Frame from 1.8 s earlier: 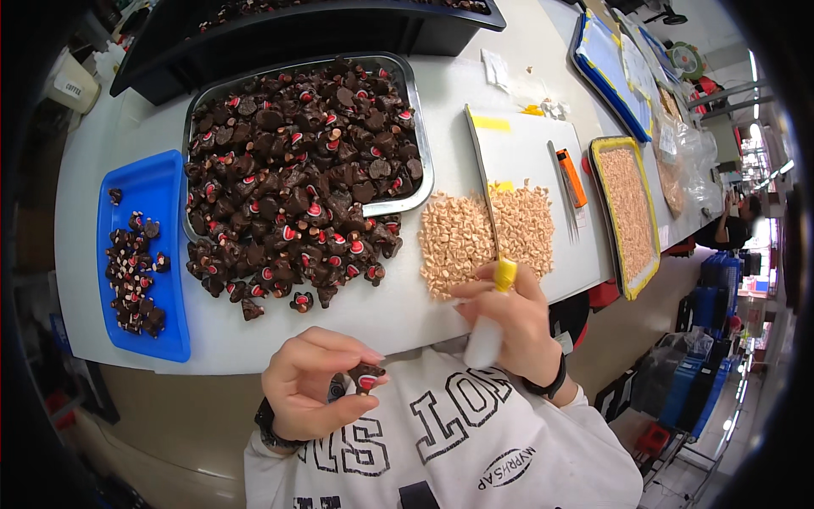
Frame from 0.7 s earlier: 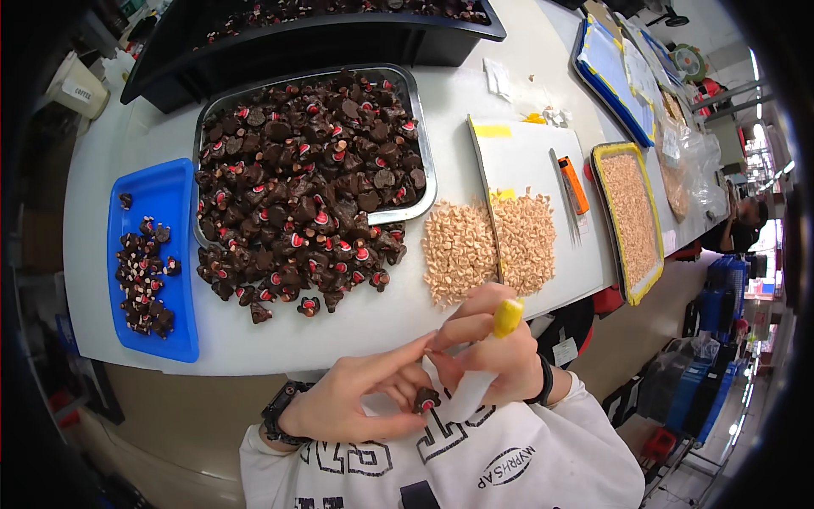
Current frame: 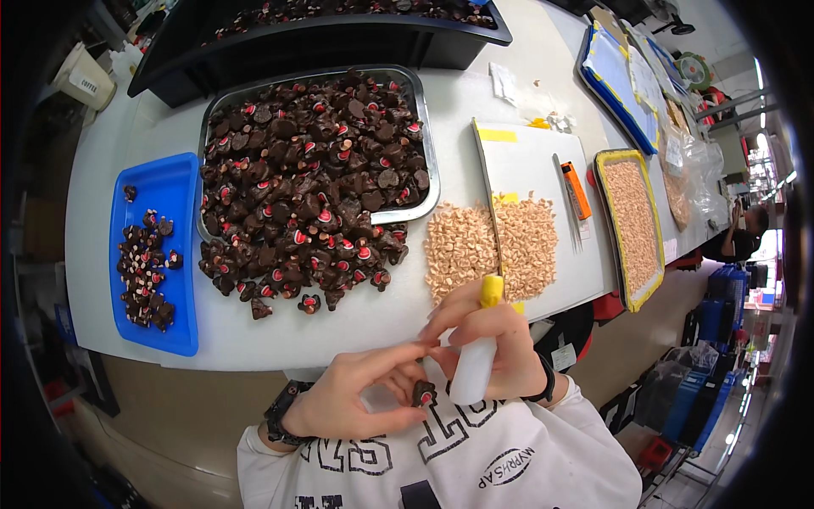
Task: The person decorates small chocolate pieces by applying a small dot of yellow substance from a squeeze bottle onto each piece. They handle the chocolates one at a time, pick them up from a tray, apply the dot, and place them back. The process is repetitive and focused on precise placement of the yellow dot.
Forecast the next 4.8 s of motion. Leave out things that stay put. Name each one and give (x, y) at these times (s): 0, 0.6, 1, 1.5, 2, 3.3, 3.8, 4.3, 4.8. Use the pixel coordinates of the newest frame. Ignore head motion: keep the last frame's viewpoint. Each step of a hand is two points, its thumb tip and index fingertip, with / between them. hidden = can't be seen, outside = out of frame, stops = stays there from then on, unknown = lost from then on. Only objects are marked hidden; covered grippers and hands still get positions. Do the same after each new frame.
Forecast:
white squeeze bottle with yellow tip: (480, 347) (446, 348) (449, 340) (468, 338) (471, 356) (462, 381) (502, 387) (577, 327) (485, 366)
chocolate-brown piece with red mark: (424, 394) (380, 345) (384, 346) (382, 340) (406, 371) (387, 352) (391, 361) (399, 357) (395, 363)
left hand: (416, 418)/(430, 342) (382, 368)/(372, 320) (388, 371)/(379, 322) (388, 367)/(375, 311) (402, 396)/(404, 328) (399, 365)/(384, 358) (397, 374)/(387, 364) (410, 375)/(388, 339) (400, 376)/(385, 371)
right hand: (431, 362)/(453, 344) (454, 347)/(436, 338) (453, 342)/(433, 330) (463, 339)/(451, 325) (457, 351)/(446, 337) (419, 374)/(435, 379) (464, 368)/(490, 368) (540, 319)/(563, 314) (426, 375)/(451, 362)

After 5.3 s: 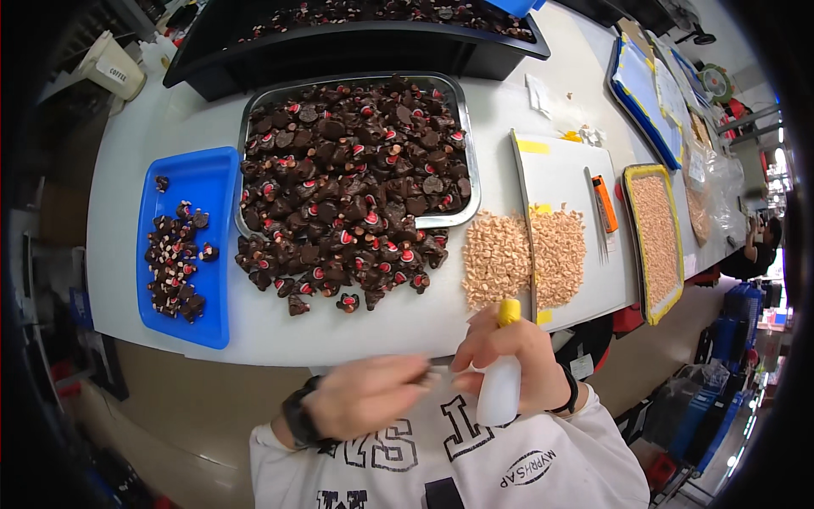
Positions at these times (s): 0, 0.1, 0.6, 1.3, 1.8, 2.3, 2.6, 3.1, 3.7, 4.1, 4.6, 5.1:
white squeeze bottle with yellow tip: (502, 369) (515, 376) (505, 378) (537, 406) (541, 403) (541, 401) (535, 400) (519, 339) (532, 363) (531, 383) (586, 361) (592, 313)
chocolate-brown piece with red mark: (298, 305) (298, 305) (296, 305) (439, 372) (441, 379) (437, 375) (433, 370) (398, 355) (441, 366) (446, 365) (443, 361) (451, 371)
left hand: (392, 391)/(393, 389) (273, 348)/(249, 337) (307, 318)/(306, 301) (412, 388)/(438, 349) (419, 399)/(438, 354) (417, 398)/(433, 351) (411, 393)/(417, 345) (378, 382)/(373, 327) (432, 393)/(431, 338) (439, 389)/(439, 352) (439, 382)/(441, 343) (444, 391)/(455, 356)
right hand: (457, 390)/(479, 366) (458, 397)/(491, 375) (452, 395)/(486, 383) (535, 467)/(485, 393) (554, 436)/(482, 389) (549, 423)/(482, 388) (539, 436)/(480, 391) (506, 339)/(503, 322) (492, 361)/(504, 361) (482, 374)/(495, 372) (547, 342)/(566, 338) (578, 296)/(595, 293)

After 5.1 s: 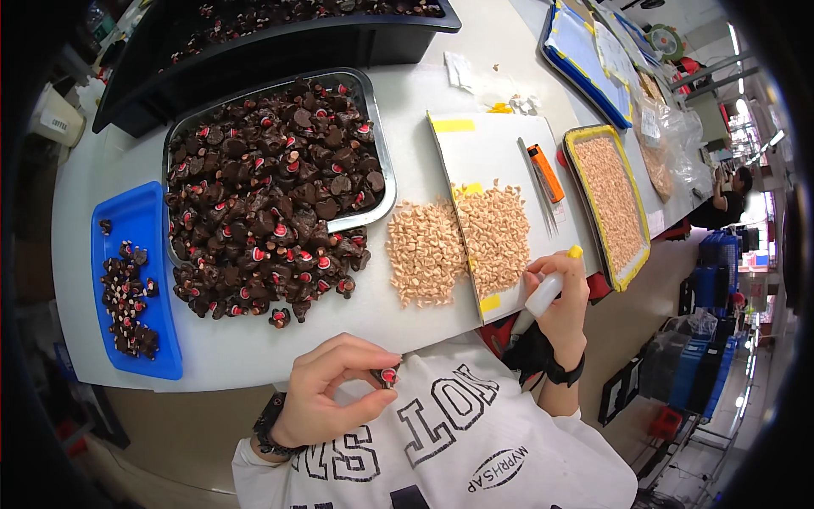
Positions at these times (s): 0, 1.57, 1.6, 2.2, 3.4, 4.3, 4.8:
white squeeze bottle with yellow tip: (547, 290) (457, 378) (454, 378) (454, 376) (475, 398) (462, 393) (501, 349)
chocolate-brown piece with red mark: (280, 317) (280, 317) (280, 317) (283, 323) (360, 376) (355, 376) (348, 372)
left hand: (390, 394)/(393, 358) (375, 397)/(387, 394) (373, 397)/(384, 393) (282, 344)/(275, 321) (363, 403)/(355, 352) (353, 399)/(350, 352) (347, 396)/(341, 349)
right hand: (530, 274)/(546, 269) (402, 403)/(437, 388) (401, 404)/(435, 388) (397, 397)/(425, 370) (481, 456)/(412, 389) (481, 424)/(406, 389) (450, 372)/(453, 350)

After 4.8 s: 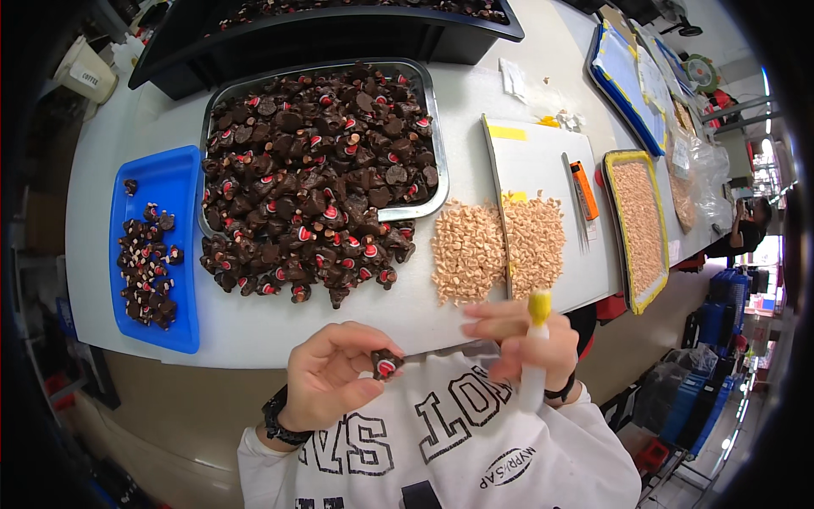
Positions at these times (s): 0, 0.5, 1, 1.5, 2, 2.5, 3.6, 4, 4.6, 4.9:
white squeeze bottle with yellow tip: (534, 355) (474, 319) (473, 320) (467, 322) (512, 382) (495, 366) (491, 374) (493, 378) (605, 282) (590, 256)
chocolate-brown piece with red mark: (385, 364) (404, 376) (411, 376) (413, 376) (423, 375) (429, 369) (427, 372) (422, 374) (415, 376) (407, 359)
left hand: (377, 388)/(379, 339) (395, 400)/(403, 355) (399, 399)/(410, 353) (399, 397)/(408, 341) (417, 393)/(417, 361) (420, 390)/(425, 380) (419, 386)/(427, 380) (414, 381)/(431, 377) (417, 386)/(419, 361) (409, 378)/(401, 345)
right hand: (482, 372)/(489, 352) (470, 323)/(459, 307) (475, 318)/(460, 306) (469, 319)/(457, 314) (458, 397)/(474, 400) (442, 385)/(464, 377) (437, 401)/(458, 389) (436, 397)/(457, 391) (590, 263)/(609, 261) (576, 251)/(588, 240)

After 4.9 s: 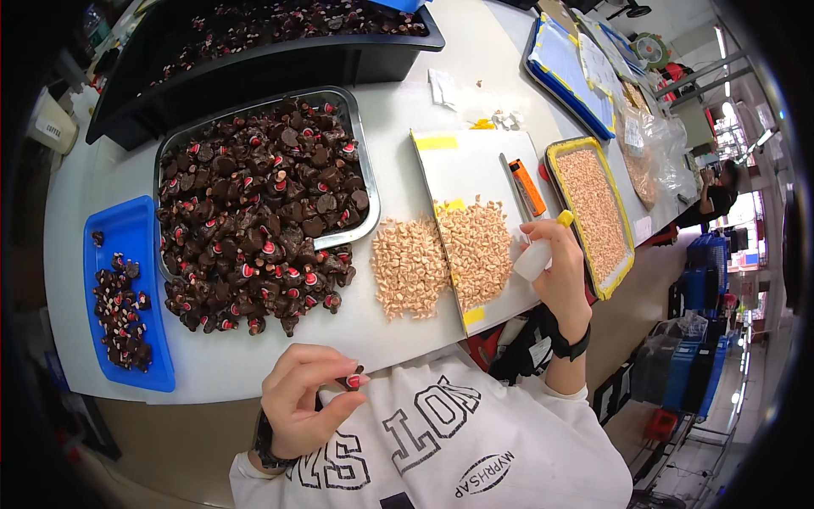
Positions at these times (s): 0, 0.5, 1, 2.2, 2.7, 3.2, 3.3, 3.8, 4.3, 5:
white squeeze bottle with yellow tip: (541, 251) (550, 263) (443, 383) (449, 376) (456, 379) (431, 413) (417, 409) (473, 362) (469, 374) (450, 410)
chocolate-brown piece with red mark: (354, 378) (371, 399) hidden (386, 419) (361, 391) (359, 396) (340, 387) hidden hidden hidden
chocolate-brown piece with red mark: hidden hidden hidden hidden hidden hidden hidden hidden (186, 344) (354, 393)
left hand: (366, 395)/(350, 365) (382, 414)/(381, 382) (398, 429)/(401, 395) (383, 440)/(388, 364) (380, 413)/(357, 374) (379, 404)/(348, 384) (361, 394)/(333, 372) (199, 358)/(186, 320) (194, 352)/(178, 332) (345, 414)/(350, 366)
right hand: (525, 248)/(535, 235) (531, 256)/(542, 249) (400, 416)/(404, 415) (400, 386)/(405, 386) (400, 388)/(405, 394) (386, 397)/(389, 396) (378, 398)/(384, 397) (417, 357)/(456, 348) (409, 378)/(438, 377) (490, 460)/(395, 401)

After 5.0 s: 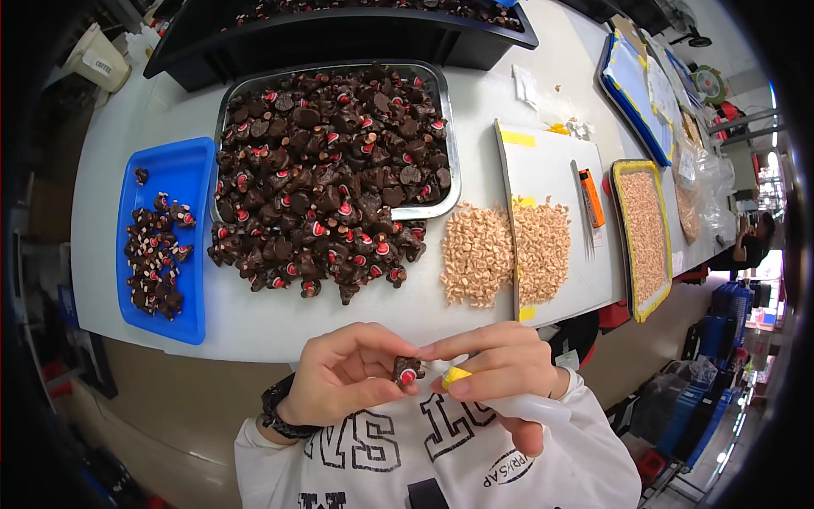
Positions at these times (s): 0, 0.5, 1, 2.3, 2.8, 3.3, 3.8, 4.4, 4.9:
white squeeze bottle with yellow tip: (510, 398) (507, 392) (526, 393) (505, 388) (493, 385) (468, 388) (604, 294) (575, 285) (574, 282)
chocolate-brown piece with red mark: (408, 372) (404, 369) (389, 363) (421, 385) (419, 377) (412, 373) (408, 371) (408, 360) (407, 358)
left hand: (394, 392)/(409, 343) (390, 390)/(398, 346) (382, 387)/(377, 342) (419, 404)/(414, 372) (426, 394)/(415, 367) (416, 395)/(397, 342) (410, 384)/(414, 354) (407, 377)/(412, 343) (408, 379)/(406, 325)
right hand: (537, 453)/(457, 384) (527, 425)/(453, 379) (525, 420)/(480, 374) (446, 401)/(457, 402) (438, 374)/(457, 400) (434, 383)/(443, 394) (585, 286)/(600, 275) (565, 282)/(576, 270) (561, 281)/(577, 266)

